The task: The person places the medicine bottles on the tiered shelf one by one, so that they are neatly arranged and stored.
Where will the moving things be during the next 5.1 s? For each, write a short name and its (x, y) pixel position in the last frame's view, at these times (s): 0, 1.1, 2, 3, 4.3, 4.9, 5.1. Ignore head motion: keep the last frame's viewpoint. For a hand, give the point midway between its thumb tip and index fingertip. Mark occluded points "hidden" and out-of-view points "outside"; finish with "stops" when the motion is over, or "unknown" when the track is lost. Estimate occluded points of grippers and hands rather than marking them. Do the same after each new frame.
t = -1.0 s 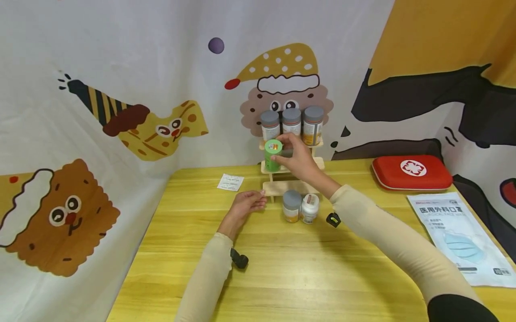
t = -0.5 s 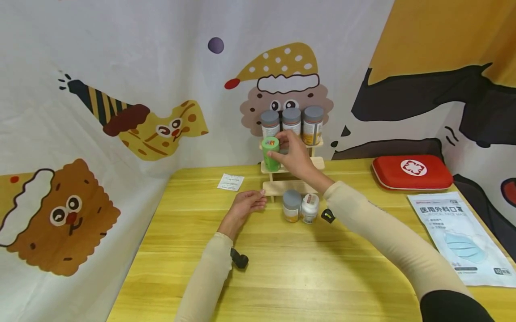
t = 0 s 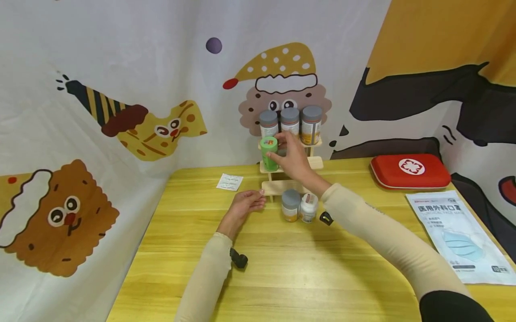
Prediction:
white medicine bottle: (309, 207) (309, 207) (309, 207) (309, 207) (311, 200) (312, 184) (310, 178)
right hand: (273, 145) (291, 157) (314, 186) (311, 200) (315, 192) (316, 175) (314, 169)

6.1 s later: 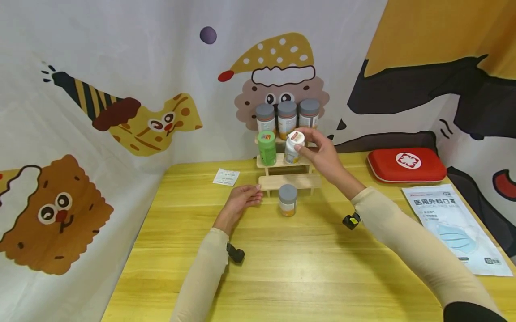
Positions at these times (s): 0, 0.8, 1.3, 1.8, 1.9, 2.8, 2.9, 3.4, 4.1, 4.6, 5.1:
right hand: (297, 138) (291, 136) (292, 135) (294, 138) (296, 138) (301, 159) (301, 163) (297, 185) (290, 195) stops

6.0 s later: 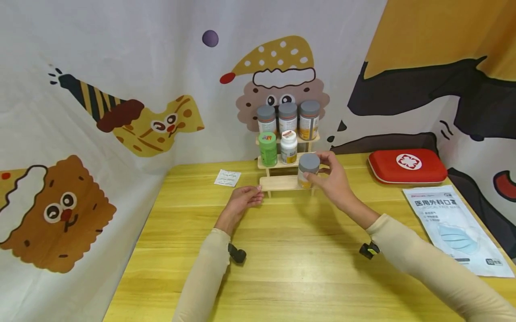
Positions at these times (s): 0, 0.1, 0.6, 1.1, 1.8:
small bottle with grey lid: (308, 170) (309, 166) (312, 151) (310, 147) (310, 146)
right hand: (311, 164) (313, 160) (316, 144) (313, 138) (316, 137)

